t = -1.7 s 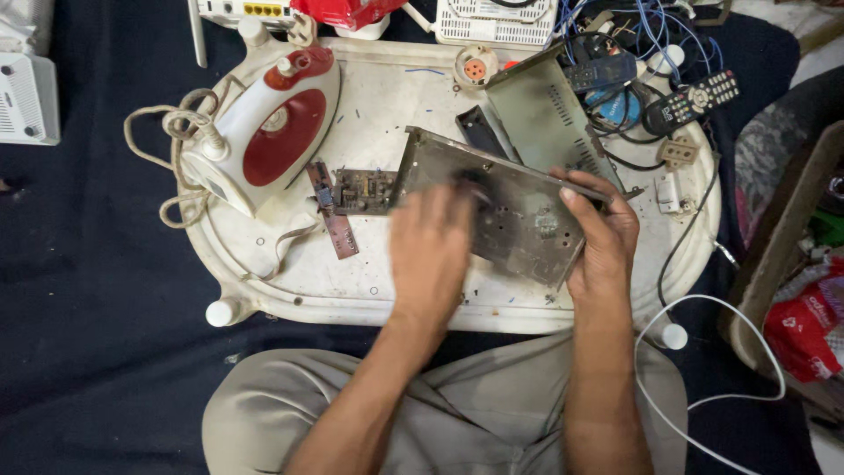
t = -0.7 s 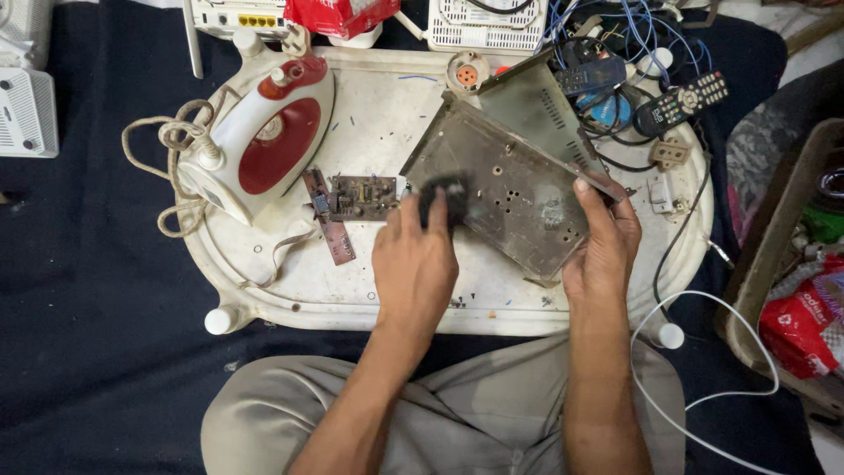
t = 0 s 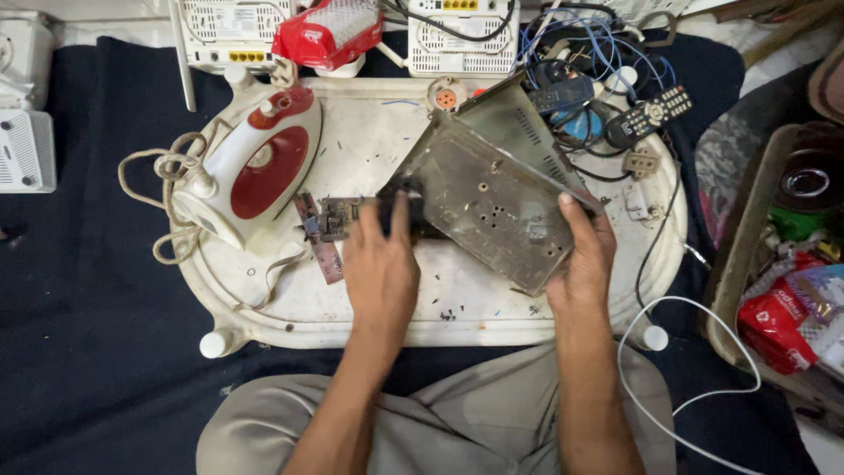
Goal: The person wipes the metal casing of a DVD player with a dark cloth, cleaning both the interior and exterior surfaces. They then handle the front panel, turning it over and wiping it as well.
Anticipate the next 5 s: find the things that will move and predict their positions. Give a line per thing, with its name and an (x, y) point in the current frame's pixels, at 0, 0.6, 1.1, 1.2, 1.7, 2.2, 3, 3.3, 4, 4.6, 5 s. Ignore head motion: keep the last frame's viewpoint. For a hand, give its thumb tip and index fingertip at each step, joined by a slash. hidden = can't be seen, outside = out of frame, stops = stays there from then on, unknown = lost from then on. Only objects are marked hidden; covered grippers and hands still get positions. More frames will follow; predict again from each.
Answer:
metal DVD player base casing: (491, 202) (474, 205) (474, 201) (477, 207) (484, 187) (475, 189) (424, 186) (424, 184) (419, 183) (425, 179) (434, 163)
dark cloth: (400, 208) (408, 211) (400, 200) (410, 216) (411, 265) (431, 279) (402, 267) (404, 266) (402, 264) (403, 261) (417, 256)
left hand: (406, 234)/(401, 193) (402, 234)/(403, 196) (401, 236)/(400, 188) (412, 240)/(418, 225) (407, 237)/(402, 222) (449, 232)/(446, 244) (393, 212)/(393, 216) (393, 212)/(393, 218) (389, 206)/(391, 212) (388, 199)/(390, 211) (409, 201)/(413, 215)
right hand: (568, 201)/(574, 190) (547, 209)/(557, 197) (547, 209)/(558, 195) (544, 211)/(558, 196) (563, 196)/(567, 187) (546, 203)/(546, 182) (457, 284)/(479, 215) (458, 286)/(479, 213) (457, 283)/(474, 220) (472, 269)/(483, 243) (557, 215)/(523, 211)

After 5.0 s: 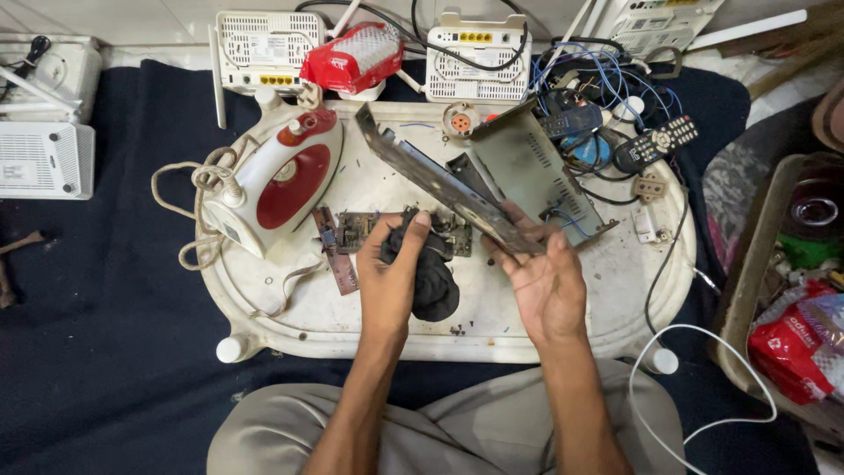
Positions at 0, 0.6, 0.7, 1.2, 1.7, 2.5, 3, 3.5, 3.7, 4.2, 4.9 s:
metal DVD player base casing: (446, 185) (454, 181) (451, 181) (457, 184) (465, 179) (482, 175) (477, 174) (480, 174) (451, 189) (452, 180) (450, 161)
dark cloth: (427, 272) (443, 281) (442, 281) (439, 283) (447, 286) (448, 282) (446, 284) (447, 282) (443, 279) (429, 289) (423, 288)
left hand: (422, 220)/(425, 233) (439, 224)/(434, 243) (438, 225)/(435, 245) (436, 230)/(423, 218) (453, 232)/(442, 214) (451, 232)/(454, 222) (445, 228)/(447, 222) (443, 227)/(449, 220) (427, 223)/(449, 206) (424, 216)/(431, 204) (410, 215)/(417, 201)
right hand: (563, 236)/(530, 232) (582, 219)/(510, 203) (580, 218)/(510, 206) (585, 216)/(508, 216) (519, 244)/(528, 205) (531, 236)/(540, 207) (523, 247)/(539, 206) (532, 243)/(546, 196) (494, 264)/(494, 237) (495, 288)/(495, 235) (584, 244)/(593, 206)

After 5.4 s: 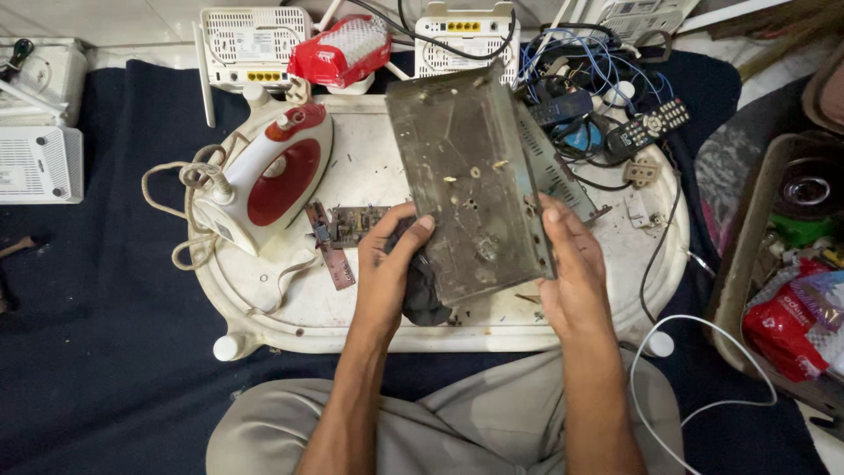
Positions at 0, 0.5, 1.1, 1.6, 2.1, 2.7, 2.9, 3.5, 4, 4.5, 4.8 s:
metal DVD player base casing: (468, 185) (475, 176) (455, 173) (454, 180) (488, 175) (521, 156) (525, 156) (538, 161) (490, 175) (470, 186) (460, 192)
dark cloth: (419, 284) (412, 274) (474, 231) (471, 232) (417, 223) (442, 238) (488, 267) (532, 273) (604, 252) stops
left hand: (428, 224)/(435, 213) (429, 219)/(424, 195) (482, 241)/(460, 212) (465, 266)/(475, 224) (407, 226)/(398, 200) (424, 228)/(436, 226) (467, 248)/(490, 252) (555, 272)/(578, 279) (419, 245)/(446, 250) (422, 251)/(430, 236) (423, 251)/(430, 237)
right hand: (552, 217)/(536, 202) (548, 214)/(539, 193) (516, 222)/(517, 191) (510, 225)/(515, 197) (537, 215)/(544, 191) (571, 211)/(560, 187) (571, 209)/(561, 189) (589, 208)/(580, 182) (543, 216)/(536, 191) (513, 225)/(507, 205) (502, 234)/(499, 202)

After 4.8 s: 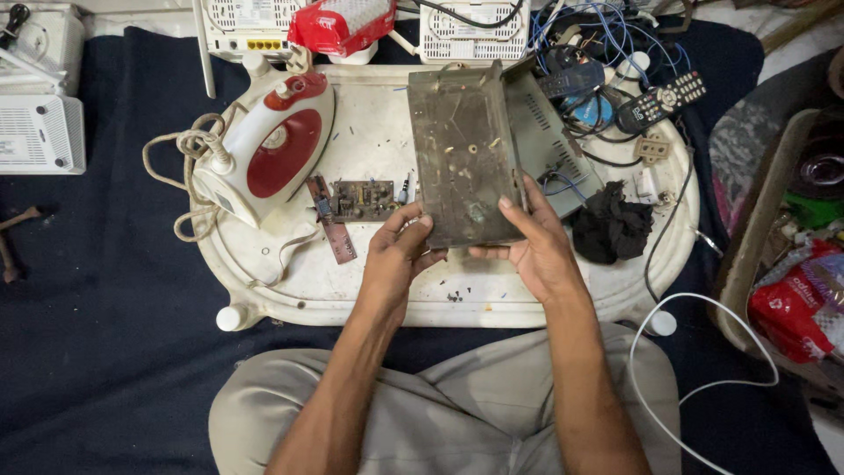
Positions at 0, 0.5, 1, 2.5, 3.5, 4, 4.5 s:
metal DVD player base casing: (466, 158) (454, 168) (414, 168) (403, 158) (407, 152) stops
black plastic front panel: (481, 134) (481, 134) (481, 134) (482, 172) (486, 168) (493, 171) (490, 182)
left hand: (427, 219)/(435, 206) (414, 223)/(420, 211) (392, 218)/(393, 202) (377, 200)/(380, 208) (394, 214)/(388, 209) (454, 235)/(460, 229) (478, 256)/(481, 246)
right hand: (508, 202)/(506, 170) (525, 188)/(491, 180) (524, 196)/(510, 186) (499, 237)/(516, 212) (512, 226)/(524, 222) (522, 224)/(534, 224) (510, 237)/(526, 223)

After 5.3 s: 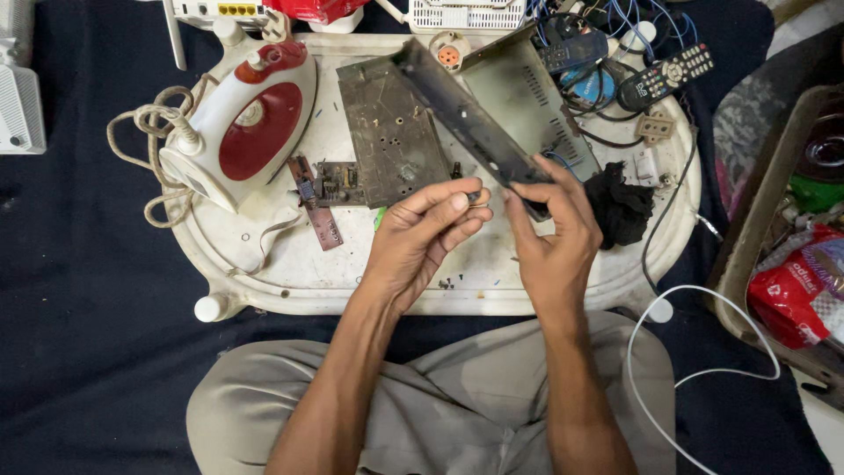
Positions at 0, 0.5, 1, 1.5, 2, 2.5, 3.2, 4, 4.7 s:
black plastic front panel: (475, 125) (434, 145) (431, 138) (435, 137) (443, 150) (430, 176) (420, 171) stops
small dark button piece: (472, 197) (465, 193) (476, 205) (476, 207) hidden hidden (419, 267) stops
left hand: (457, 201)/(472, 185) (444, 195)/(463, 186) (463, 217)/(462, 188) (461, 212)/(460, 188) (434, 246)/(428, 247) (444, 257)/(428, 238) (446, 199)/(442, 191) (446, 199)/(446, 185) (442, 207)/(448, 200)
right hand: (510, 198)/(521, 186) (483, 215)/(542, 165) (487, 209)/(547, 161) (489, 207)/(549, 157) (487, 211)/(540, 155) (483, 226)/(532, 160) (491, 232)/(534, 148) (512, 219)/(524, 160) (518, 218)/(535, 158)

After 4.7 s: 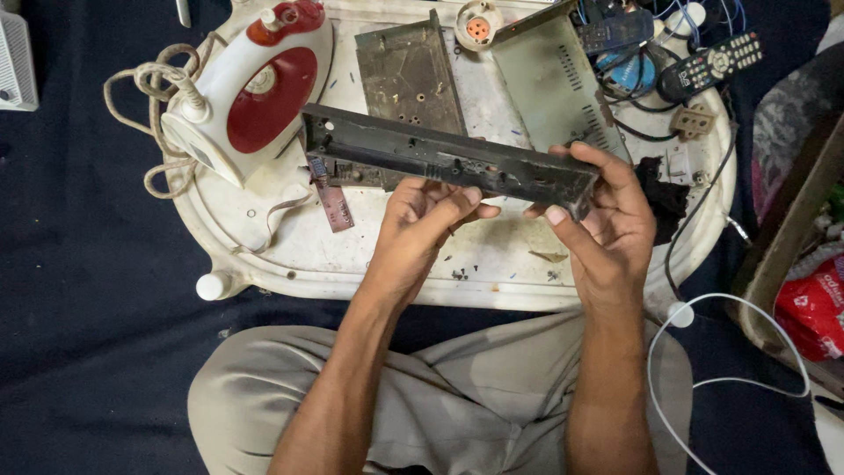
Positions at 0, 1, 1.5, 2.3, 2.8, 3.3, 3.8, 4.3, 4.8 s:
black plastic front panel: (448, 158) (448, 158) (446, 153) (448, 150) (447, 148) (443, 149) (440, 146) (450, 136) (418, 172)
left hand: (467, 195)/(474, 188) (466, 191)/(472, 194) (465, 184)/(469, 172) (468, 182)/(472, 166) (464, 183)/(458, 155) (461, 184)/(456, 159) (460, 178)/(454, 162) (478, 188)/(462, 177) (504, 213)/(516, 174)
right hand: (551, 213)/(576, 148) (550, 212)/(576, 143) (550, 211)/(570, 144) (555, 212)/(574, 145) (554, 205)/(570, 141) (546, 204)/(564, 138) (537, 197)/(555, 138) (543, 189)/(560, 135) (515, 210)/(523, 153)

